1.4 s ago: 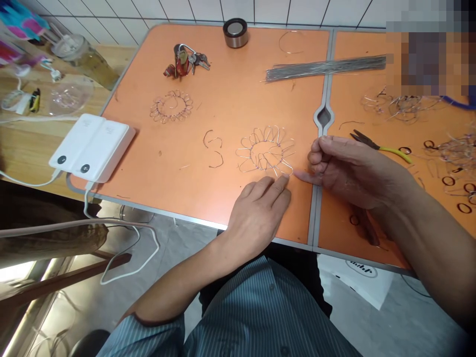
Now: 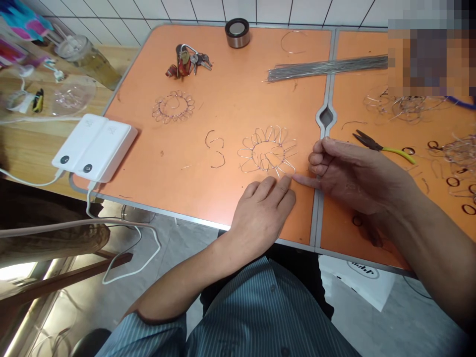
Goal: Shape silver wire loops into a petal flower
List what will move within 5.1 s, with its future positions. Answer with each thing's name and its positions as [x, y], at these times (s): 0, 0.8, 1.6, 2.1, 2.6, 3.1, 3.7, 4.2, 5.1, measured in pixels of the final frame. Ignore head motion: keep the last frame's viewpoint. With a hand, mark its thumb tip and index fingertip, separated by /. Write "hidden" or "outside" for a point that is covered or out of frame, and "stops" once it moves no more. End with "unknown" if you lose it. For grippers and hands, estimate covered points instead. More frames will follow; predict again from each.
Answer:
large silver wire petal flower: [268, 153] [268, 153] [268, 153] [268, 153] [268, 153] [268, 153] [258, 156] stops
right hand: [313, 137]/[318, 152] [312, 136]/[317, 151] [306, 135]/[312, 152] [304, 135]/[310, 152] [303, 136]/[310, 152] [303, 160]/[298, 160] [291, 167]/[291, 170] [289, 167]/[293, 169] [285, 170]/[306, 171]

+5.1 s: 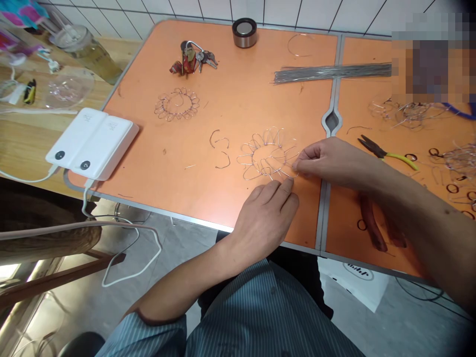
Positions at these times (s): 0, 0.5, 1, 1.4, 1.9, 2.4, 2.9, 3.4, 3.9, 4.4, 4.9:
large silver wire petal flower: [268, 157] [268, 159] [259, 163] [274, 165] [280, 164] [285, 167] stops
left hand: [283, 204]/[290, 202] [284, 205]/[289, 204] [285, 205]/[291, 208] [265, 186]/[278, 185] [283, 140]/[293, 133] [284, 147]/[288, 150] [286, 149]/[286, 152] [282, 143]/[287, 148] [285, 144]/[288, 150] [286, 141]/[288, 147] [286, 140]/[288, 145]
right hand: [290, 173]/[312, 174] [283, 169]/[307, 182] [285, 172]/[293, 183] [305, 160]/[308, 168] [315, 146]/[308, 152] [314, 146]/[303, 152] [310, 149]/[296, 154] [314, 148]/[304, 151] [312, 148]/[303, 151] [311, 146]/[304, 156] [309, 151]/[304, 156]

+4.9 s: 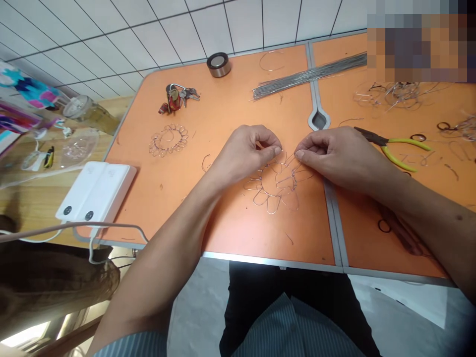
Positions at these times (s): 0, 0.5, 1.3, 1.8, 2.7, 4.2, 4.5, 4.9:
left hand: [275, 151]/[279, 155] [277, 151]/[277, 155] [265, 169]/[278, 169] [267, 159]/[277, 165] [266, 156]/[276, 160] [268, 160]/[275, 166] stops

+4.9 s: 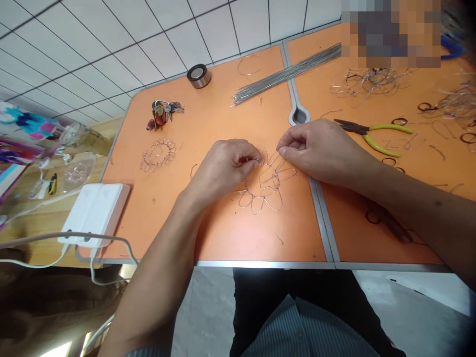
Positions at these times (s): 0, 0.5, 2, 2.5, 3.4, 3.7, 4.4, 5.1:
large silver wire petal flower: [262, 181] [262, 181] [261, 183] [262, 184] [270, 173] [270, 170] [270, 172] [268, 173]
left hand: [251, 163]/[259, 168] [251, 163]/[260, 168] [252, 165]/[258, 170] [253, 164]/[262, 170] [237, 134]/[235, 128] [237, 143]/[238, 148] [255, 152]/[258, 160] [251, 176]/[258, 167]
right hand: [285, 152]/[279, 156] [287, 151]/[282, 158] [280, 156]/[278, 162] [279, 160]/[276, 162] [280, 153]/[281, 156] stops

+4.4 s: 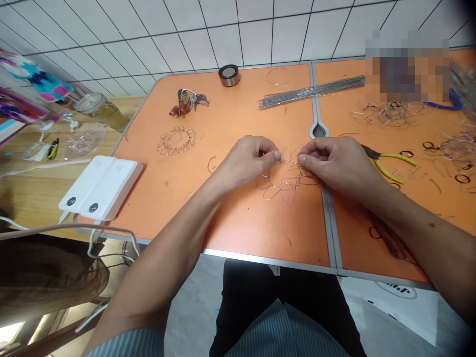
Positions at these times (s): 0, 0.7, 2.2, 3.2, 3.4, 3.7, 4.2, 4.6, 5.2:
left hand: [278, 156]/[278, 164] [269, 177]/[277, 170] [269, 178]/[289, 171] [272, 177]/[287, 172] [273, 177]/[287, 171] [274, 177]/[287, 171] [273, 177]/[287, 171] [269, 179]/[287, 170] [264, 159]/[268, 148]
right hand: [300, 161]/[300, 164] [300, 161]/[299, 164] [308, 150]/[306, 157] [303, 159]/[302, 159] [305, 156]/[304, 158] [306, 155]/[306, 157] [307, 155]/[306, 157] [302, 161]/[303, 159] [300, 165]/[302, 167]

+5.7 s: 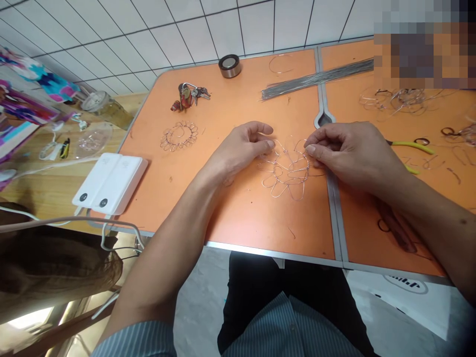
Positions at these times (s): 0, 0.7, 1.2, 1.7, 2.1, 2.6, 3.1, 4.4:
large silver wire petal flower: [289, 169] [294, 166] [295, 165] [294, 161] [292, 153] [293, 145] [297, 147] [292, 150]
left hand: [273, 147]/[272, 134] [286, 154]/[284, 151] [291, 153]/[293, 154] [289, 149]/[292, 151] [284, 144]/[287, 144] [276, 139]/[282, 135] [279, 139]/[284, 138] [283, 145]/[280, 142]
right hand: [304, 150]/[308, 154] [302, 147]/[309, 150] [309, 144]/[310, 144] [314, 140]/[311, 137] [326, 124]/[322, 124] [317, 134]/[313, 132] [322, 129]/[314, 121] [307, 142]/[309, 136]

